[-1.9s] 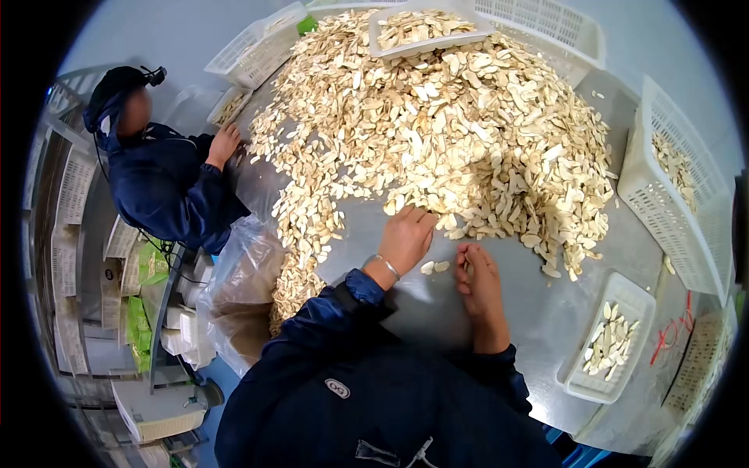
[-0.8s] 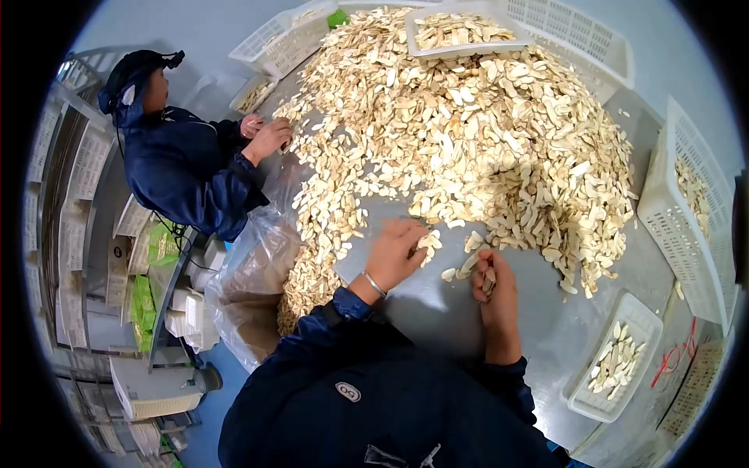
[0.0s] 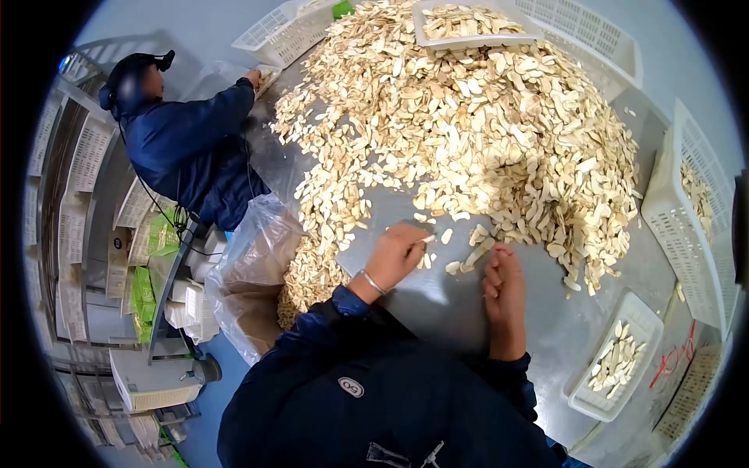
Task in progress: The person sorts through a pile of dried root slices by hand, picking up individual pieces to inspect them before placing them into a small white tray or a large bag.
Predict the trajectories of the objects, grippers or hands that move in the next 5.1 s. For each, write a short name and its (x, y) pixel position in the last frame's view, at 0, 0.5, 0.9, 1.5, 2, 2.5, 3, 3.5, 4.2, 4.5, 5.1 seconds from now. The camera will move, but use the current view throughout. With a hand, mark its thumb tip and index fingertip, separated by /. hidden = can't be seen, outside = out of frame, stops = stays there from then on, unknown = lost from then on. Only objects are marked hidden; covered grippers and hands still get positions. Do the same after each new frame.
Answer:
handful of dried root slices: hidden hidden hidden hidden hidden hidden hidden (474, 279) (471, 277) (480, 279) (490, 278)
left hand: (421, 246)/(426, 239) (432, 246)/(437, 236) (431, 263)/(451, 245) (402, 269)/(418, 255) (404, 256)/(404, 243) (439, 254)/(441, 247) (434, 196)/(437, 189) (442, 227)/(440, 217) (423, 217)/(427, 215) (404, 218)/(405, 216) (431, 213)/(430, 206)
right hand: (501, 254)/(497, 244) (494, 255)/(493, 239) (510, 251)/(508, 243) (505, 252)/(501, 244) (505, 251)/(500, 245) (511, 251)/(507, 246) (508, 252)/(503, 246) (478, 253)/(466, 250) (478, 254)/(465, 255) (484, 256)/(474, 262) (495, 253)/(490, 249)

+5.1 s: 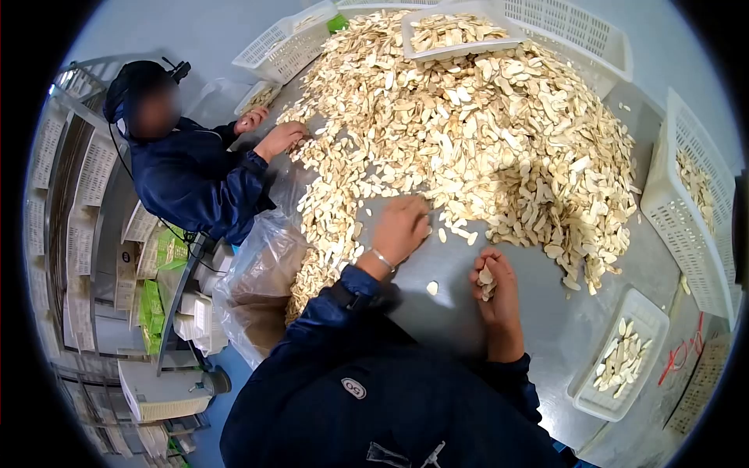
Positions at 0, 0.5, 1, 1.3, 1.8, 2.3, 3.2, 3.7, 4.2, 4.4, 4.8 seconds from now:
handful of dried root slices: (486, 281) (488, 284) (490, 270) (489, 271) (492, 270) (485, 288) (493, 269) (490, 270) (496, 270) (492, 270) (513, 267)
long thin root slice: hidden (445, 235) (466, 248) (466, 255) (472, 262) (472, 252) hidden hidden hidden hidden hidden
left hand: (426, 221)/(425, 213) (440, 230)/(441, 228) (448, 252)/(453, 248) (451, 264)/(458, 259) (454, 250)/(454, 249) (452, 219)/(460, 204) (468, 236)/(470, 246) (470, 254)/(476, 248) (469, 257)/(472, 249) (464, 260)/(467, 253) (438, 256)/(442, 245)
right hand: (489, 257)/(484, 252) (490, 256)/(486, 251) (477, 260)/(474, 252) (472, 262)/(470, 255) (475, 262)/(472, 259) (484, 258)/(478, 256) (475, 262)/(480, 254) (472, 264)/(477, 257) (480, 260)/(479, 257) (476, 261)/(473, 261) (505, 251)/(497, 252)

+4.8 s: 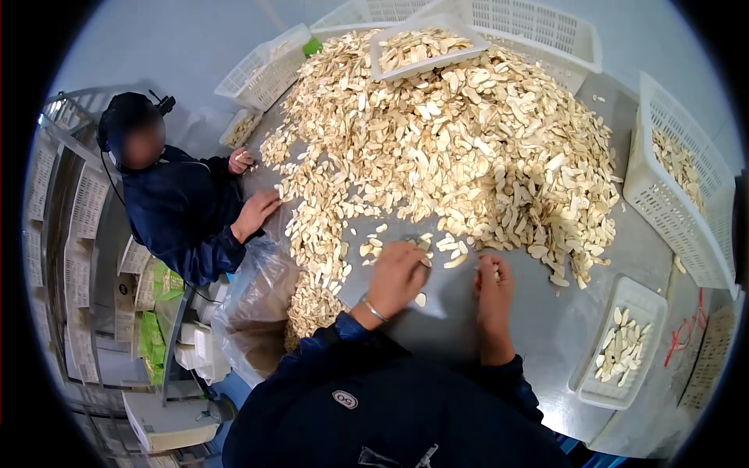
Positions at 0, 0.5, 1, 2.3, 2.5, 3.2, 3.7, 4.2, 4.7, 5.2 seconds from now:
oval cream root slice: hidden hidden hidden hidden hidden hidden hidden hidden (419, 255) (401, 249)
left hand: (421, 268)/(424, 257) (412, 242)/(410, 227) (401, 244)/(397, 238) (415, 275)/(412, 260) (342, 254)/(339, 246) (440, 174)/(434, 153) (428, 209)/(425, 195) (396, 253)/(389, 231) (415, 238)/(418, 224) (386, 228)/(401, 223)

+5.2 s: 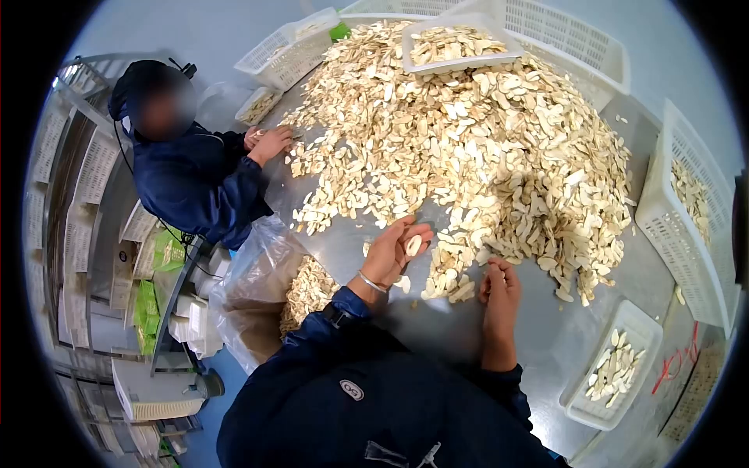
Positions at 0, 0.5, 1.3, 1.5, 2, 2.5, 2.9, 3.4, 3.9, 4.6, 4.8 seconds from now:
handful of dried root slices: hidden hidden hidden hidden hidden hidden hidden (481, 284) (466, 291) stops
oval cream root slice: (413, 246) (377, 245) (343, 244) (335, 244) stops
short cream root slice: (366, 249) (366, 249) (366, 249) (366, 249) (366, 247) (349, 244) stops
left hand: (400, 223)/(415, 219) (376, 237)/(379, 222) (358, 249)/(358, 244) (374, 253)/(372, 246) (364, 252)/(364, 245) (407, 218)/(410, 215) (418, 232)/(420, 221) (459, 272)/(464, 266) (445, 281)/(447, 277) (390, 221)/(388, 209) (383, 223)/(384, 216)
right hand: (494, 264)/(490, 261) (495, 265)/(488, 263) (494, 264)/(489, 262) (493, 265)/(488, 262) (493, 266)/(488, 262) (493, 266)/(487, 264) (491, 266)/(486, 263) (463, 276)/(463, 271) (446, 288)/(446, 278) (461, 282)/(456, 277) (460, 283)/(455, 276)

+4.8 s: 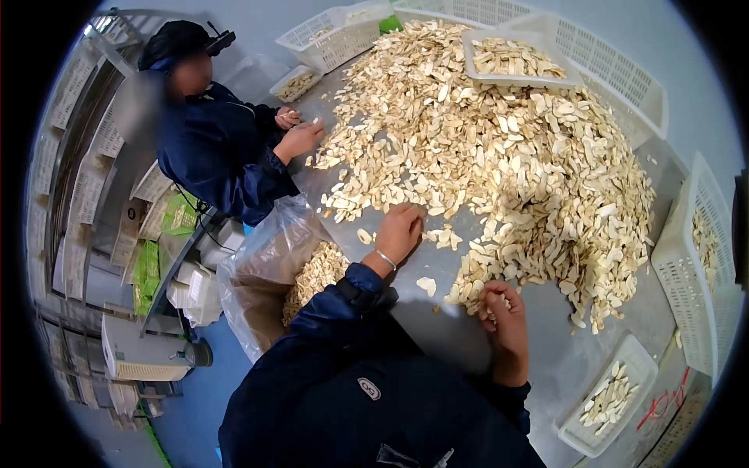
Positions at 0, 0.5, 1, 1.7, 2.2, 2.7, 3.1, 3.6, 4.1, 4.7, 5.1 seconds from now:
handful of dried root slices: (494, 308) (502, 304) (499, 310) (518, 298) (518, 296) (518, 297) (516, 298) (504, 302) (626, 389) hidden hidden
small pale root slice: hidden hidden hidden hidden hidden hidden (455, 277) (484, 291) hidden hidden hidden
left hand: (418, 223)/(420, 216) (437, 218)/(441, 209) (435, 208)/(437, 204) (461, 267)/(469, 254) (439, 256)/(444, 247) (454, 295)/(451, 280) (449, 283)/(452, 274) (471, 288)/(474, 290) (427, 262)/(429, 256) (443, 289)/(444, 283) (448, 285)/(451, 274)
right hand: (490, 295)/(486, 288) (493, 293)/(490, 285) (496, 291)/(493, 282) (507, 286)/(504, 281) (508, 283)/(505, 279) (508, 284)/(504, 280) (506, 284)/(503, 280) (495, 291)/(496, 284) (641, 382)/(652, 383) (487, 305)/(491, 292) (489, 304)/(494, 296)

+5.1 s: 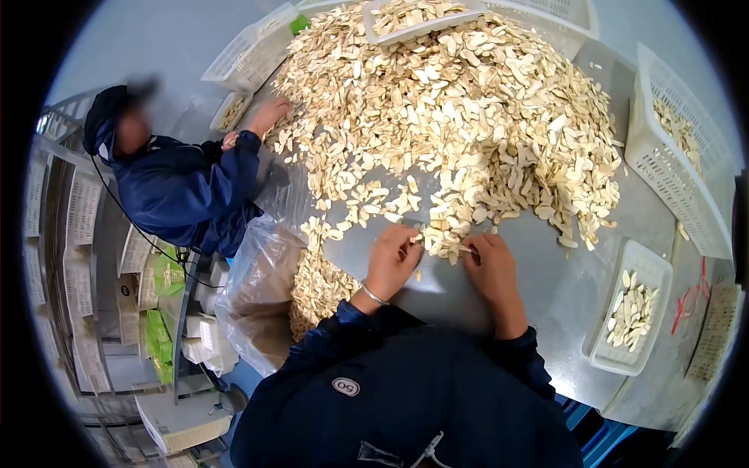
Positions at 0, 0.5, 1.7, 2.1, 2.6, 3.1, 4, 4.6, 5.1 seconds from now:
left hand: (417, 246)/(416, 235) (446, 251)/(448, 237) (431, 240)/(435, 227) (402, 244)/(404, 235) (374, 226)/(375, 217) (402, 239)/(401, 234) (387, 229)/(390, 222) (402, 263)/(398, 255) (446, 272)/(444, 252)
right hand: (466, 253)/(468, 242) (488, 240)/(490, 225) (456, 257)/(456, 249) (456, 256)/(457, 247) (456, 256)/(457, 248) (456, 257)/(458, 249) (462, 250)/(461, 245) (462, 248)/(461, 244) (491, 236)/(489, 229)

